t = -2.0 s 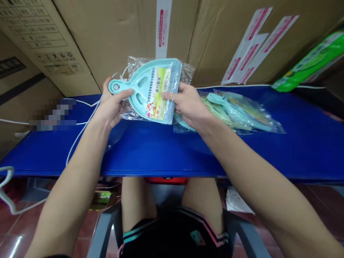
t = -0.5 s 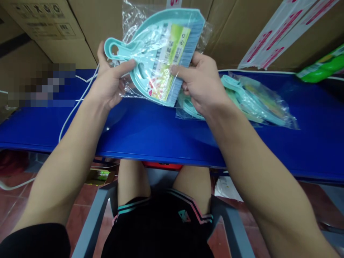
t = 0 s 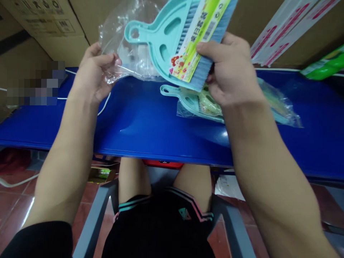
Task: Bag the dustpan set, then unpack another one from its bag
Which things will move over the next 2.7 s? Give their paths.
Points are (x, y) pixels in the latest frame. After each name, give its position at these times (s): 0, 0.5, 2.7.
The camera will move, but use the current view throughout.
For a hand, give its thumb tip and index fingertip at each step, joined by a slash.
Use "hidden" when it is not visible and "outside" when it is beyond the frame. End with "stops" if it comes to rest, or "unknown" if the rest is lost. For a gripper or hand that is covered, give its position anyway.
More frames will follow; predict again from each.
light blue dustpan: (180, 39) (202, 33) (108, 50)
light blue hand brush: (184, 39) (207, 26) (108, 43)
clear plastic bag: (132, 44) (139, 92) (131, 94)
yellow-green paper label: (198, 39) (217, 30) (163, 93)
left hand: (118, 64)/(103, 38) (122, 87)/(121, 73) (78, 41)/(89, 45)
right hand: (193, 49)/(196, 40) (215, 24)/(214, 16) (167, 96)/(163, 76)

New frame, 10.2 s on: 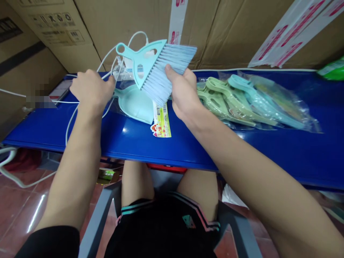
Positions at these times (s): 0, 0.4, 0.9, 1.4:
light blue dustpan: (135, 104) (139, 108) stops
light blue hand brush: (152, 66) (155, 70) (161, 70) (162, 65)
left hand: (111, 77)/(96, 79) (140, 85)/(137, 80) (141, 99)/(139, 86) (134, 97)/(140, 85)
right hand: (162, 66)/(167, 64) (165, 68)/(168, 65) (169, 69)/(171, 66) (172, 65)/(173, 61)

